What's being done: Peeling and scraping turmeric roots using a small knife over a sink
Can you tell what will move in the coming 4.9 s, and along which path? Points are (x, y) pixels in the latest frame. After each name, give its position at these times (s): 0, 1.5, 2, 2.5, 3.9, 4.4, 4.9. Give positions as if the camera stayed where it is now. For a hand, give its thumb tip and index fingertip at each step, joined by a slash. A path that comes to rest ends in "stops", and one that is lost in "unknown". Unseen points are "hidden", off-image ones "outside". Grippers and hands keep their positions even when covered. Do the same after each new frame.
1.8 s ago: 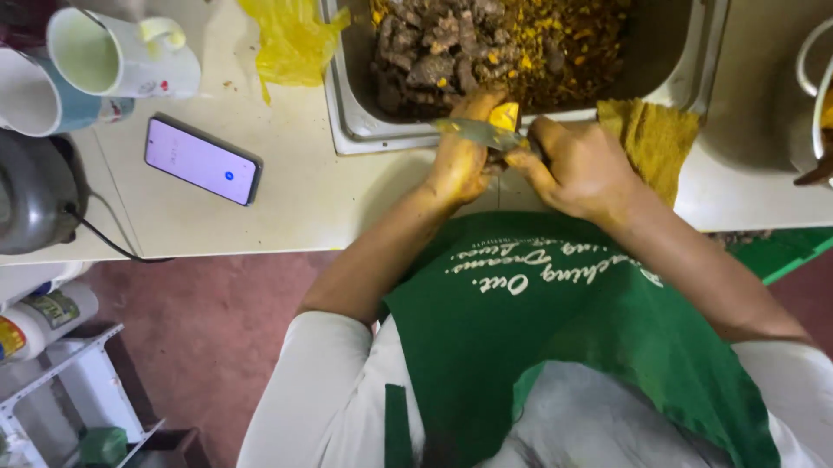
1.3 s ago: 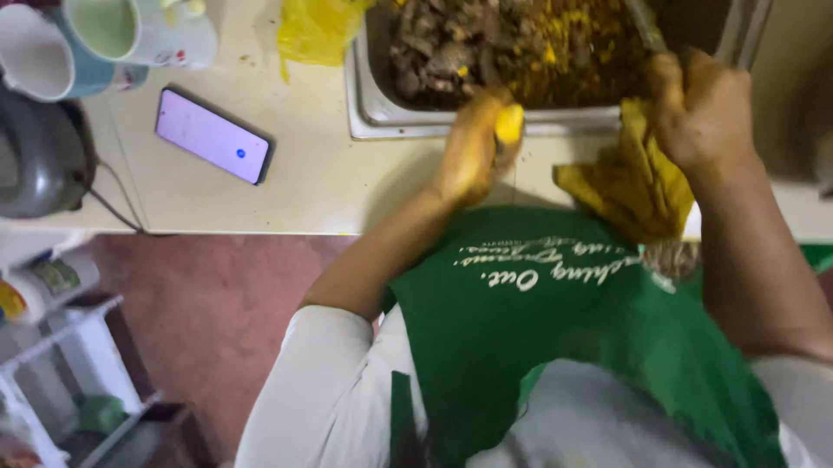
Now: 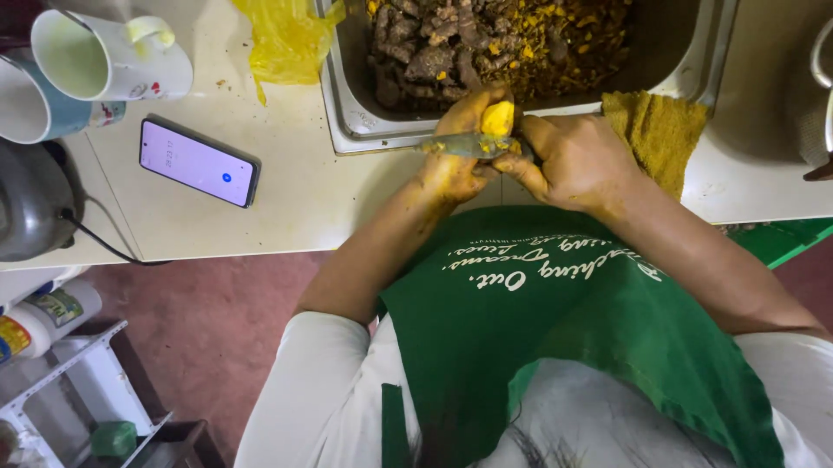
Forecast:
small knife: (484, 146) (559, 60) (553, 46) (490, 123) (490, 136) (495, 92) (489, 111)
partly peeled turmeric root: (497, 121) (529, 96) (491, 102) (494, 106) (491, 109) (487, 78) (498, 92)
left hand: (494, 154)/(505, 92) (540, 106)/(519, 66) (471, 76)/(496, 71) (497, 122)/(489, 86) (475, 83)/(469, 111) (469, 70)/(493, 90) (485, 84)/(484, 107)
right hand: (502, 163)/(526, 138) (563, 89)/(550, 108) (556, 86)/(526, 93) (503, 144)/(518, 69) (506, 157)/(508, 87) (504, 127)/(502, 72) (500, 136)/(504, 71)

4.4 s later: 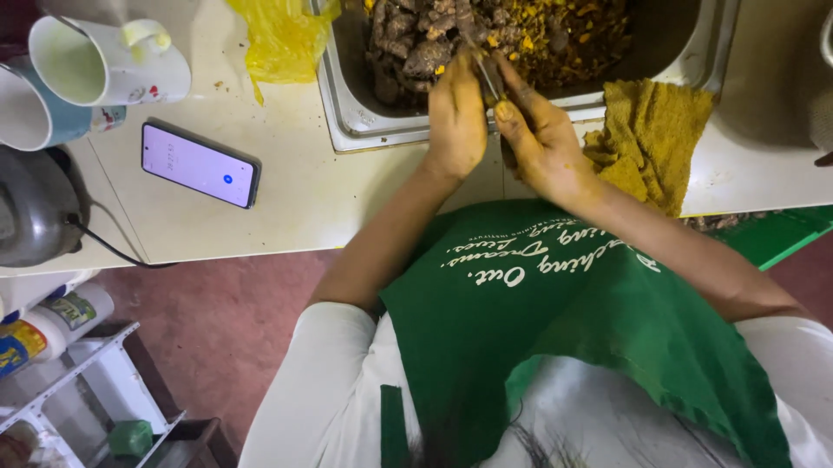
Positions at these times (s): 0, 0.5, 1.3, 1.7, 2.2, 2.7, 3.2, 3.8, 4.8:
small knife: (491, 81) (485, 100) (486, 101) (494, 77) (488, 84) (503, 58) (485, 89) (481, 83) (495, 82)
partly peeled turmeric root: (483, 68) (495, 81) (483, 77) (487, 64) (483, 60) (479, 63) (476, 66) (480, 63) (490, 64)
left hand: (464, 59)/(490, 80) (481, 73)/(481, 97) (466, 43)/(470, 22) (473, 62)/(491, 71) (471, 35)/(494, 52) (482, 55)/(506, 50) (464, 43)/(492, 61) (472, 66)/(490, 66) (470, 55)/(480, 67)
right hand: (500, 116)/(497, 60) (496, 126)/(499, 59) (501, 122)/(504, 46) (507, 101)/(512, 51) (504, 99)/(533, 21) (516, 80)/(507, 91) (506, 111)/(517, 45) (496, 105)/(496, 51) (505, 104)/(502, 46)

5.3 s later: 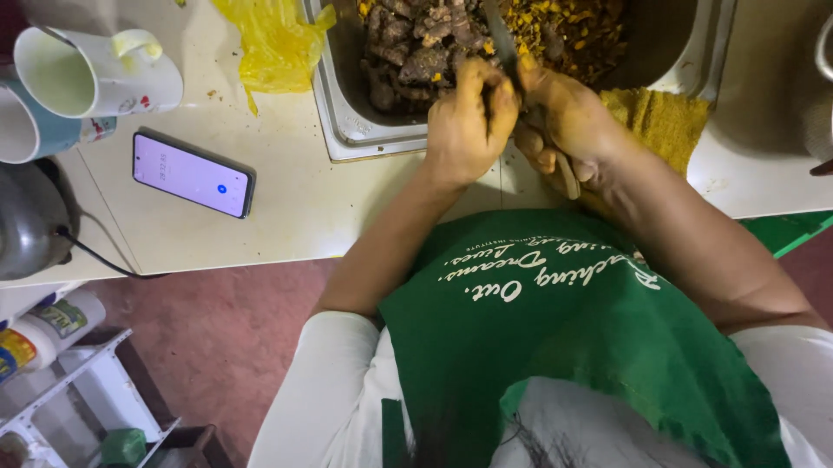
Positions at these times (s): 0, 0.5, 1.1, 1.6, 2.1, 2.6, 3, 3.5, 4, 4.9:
small knife: (505, 52) (512, 49) (496, 82) (484, 106) (520, 36) (487, 108) (538, 23) (510, 80) (494, 103) (508, 98)
partly peeled turmeric root: (495, 81) (489, 82) (481, 84) (481, 72) (519, 114) (492, 83) (535, 105) (486, 76) (490, 76) (486, 83)
left hand: (507, 90)/(496, 82) (494, 74)/(497, 72) (481, 52)/(498, 73) (466, 53)/(471, 28) (508, 84)/(530, 87) (467, 63)/(488, 59) (522, 82)/(524, 88) (478, 48)/(484, 88) (472, 63)/(483, 44) (471, 62)/(491, 64)
right hand: (520, 58)/(504, 110) (524, 86)/(520, 97) (539, 81)/(546, 25) (498, 131)/(510, 58) (526, 49)/(500, 59) (501, 135)/(516, 57) (545, 45)/(522, 72) (518, 105)/(523, 49) (502, 124)/(516, 53) (518, 120)/(525, 55)

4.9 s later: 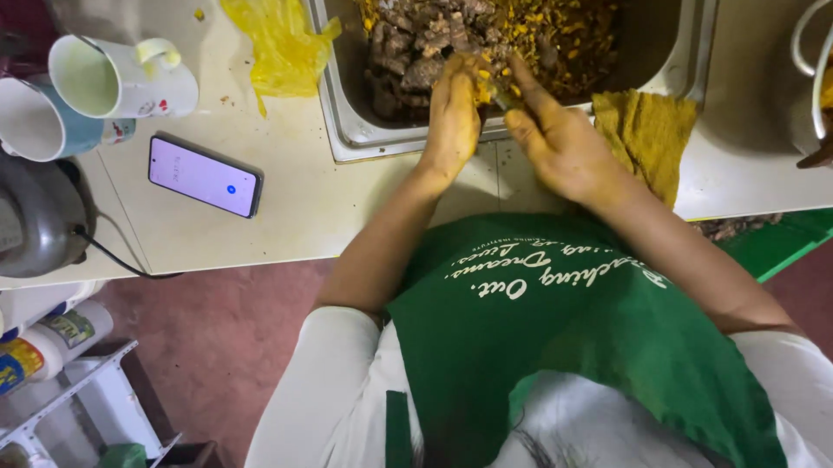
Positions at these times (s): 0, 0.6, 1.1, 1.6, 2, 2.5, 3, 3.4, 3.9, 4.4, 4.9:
small knife: (501, 97) (505, 115) (561, 112) (563, 129) (603, 131) (585, 91) (608, 97) (627, 56) (612, 93) (618, 86) (628, 114)
partly peeled turmeric root: (482, 86) (495, 90) (501, 102) (548, 95) (549, 88) (550, 81) (582, 75) (556, 85) (597, 74) (583, 94) (618, 95)
left hand: (467, 66)/(485, 68) (476, 75)/(499, 85) (472, 75)/(516, 107) (534, 70)/(547, 101) (572, 89)/(581, 78) (529, 48)/(557, 71) (555, 61)/(577, 86) (541, 57)/(549, 68) (566, 69)/(585, 93) (553, 66)/(572, 113) (602, 65)/(590, 116)
right hand: (511, 117)/(517, 57) (517, 139)/(513, 79) (567, 110)/(563, 131) (581, 150)/(577, 79) (600, 86)/(583, 106) (608, 109)/(594, 32) (628, 119)/(604, 61) (641, 88)/(616, 29) (635, 119)/(613, 57) (643, 113)/(606, 45) (657, 140)/(632, 64)

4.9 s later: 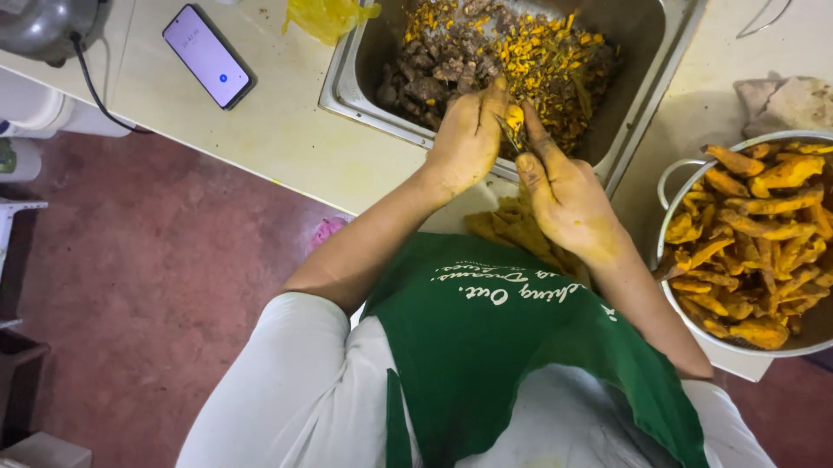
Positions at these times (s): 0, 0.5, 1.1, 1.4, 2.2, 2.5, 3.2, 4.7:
small knife: (515, 137) (530, 124) (507, 130) (521, 126) (520, 128) (517, 134) (520, 133) (538, 127)
left hand: (503, 81)/(494, 130) (506, 94)/(508, 134) (506, 89)/(512, 86) (507, 88)/(518, 103) (507, 88)/(508, 105) (509, 82)/(528, 90) (515, 85)/(520, 125) (513, 94)/(517, 106)
right hand: (524, 161)/(532, 105) (543, 123)/(520, 141) (516, 149)/(542, 93) (524, 150)/(537, 103) (525, 142)/(545, 89) (523, 157)/(539, 99) (529, 155)/(537, 103) (546, 137)/(540, 97)

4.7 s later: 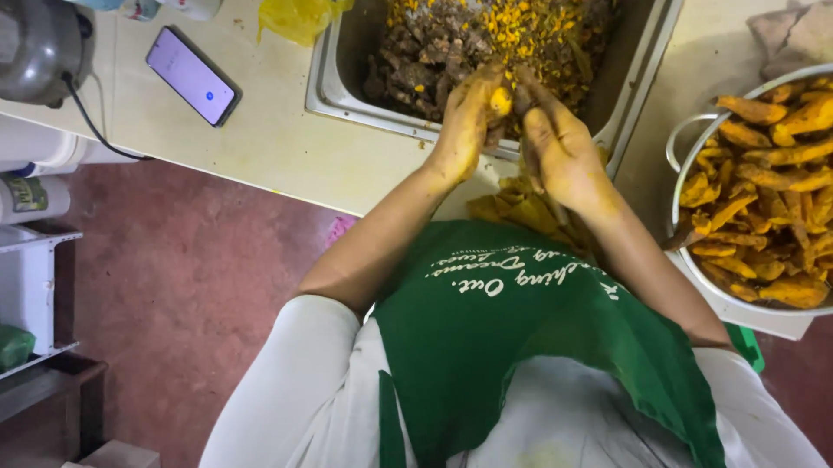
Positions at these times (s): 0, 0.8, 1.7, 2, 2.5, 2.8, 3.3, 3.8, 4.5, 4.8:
small knife: (523, 107) (523, 106) (526, 129) (537, 110) (539, 119) (498, 119) (492, 116) (506, 98) (511, 100) (571, 111)
partly peeled turmeric root: (500, 100) (480, 101) (513, 123) (484, 94) (489, 90) (470, 105) (481, 101) (497, 108) (504, 103) (507, 100)
left hand: (495, 73)/(502, 85) (467, 69)/(486, 97) (497, 89)/(506, 109) (474, 69)/(495, 92) (484, 88)/(505, 87) (454, 62)/(493, 102) (466, 73)/(497, 106) (481, 68)/(491, 113) (500, 76)/(507, 112) (499, 56)/(511, 96)
right hand: (531, 117)/(523, 74) (538, 103)/(505, 93) (535, 99)/(522, 123) (549, 98)/(521, 97) (536, 112)/(522, 116) (506, 145)/(516, 81) (498, 139)/(500, 91) (517, 133)/(516, 79) (523, 128)/(523, 93) (589, 94)/(562, 122)

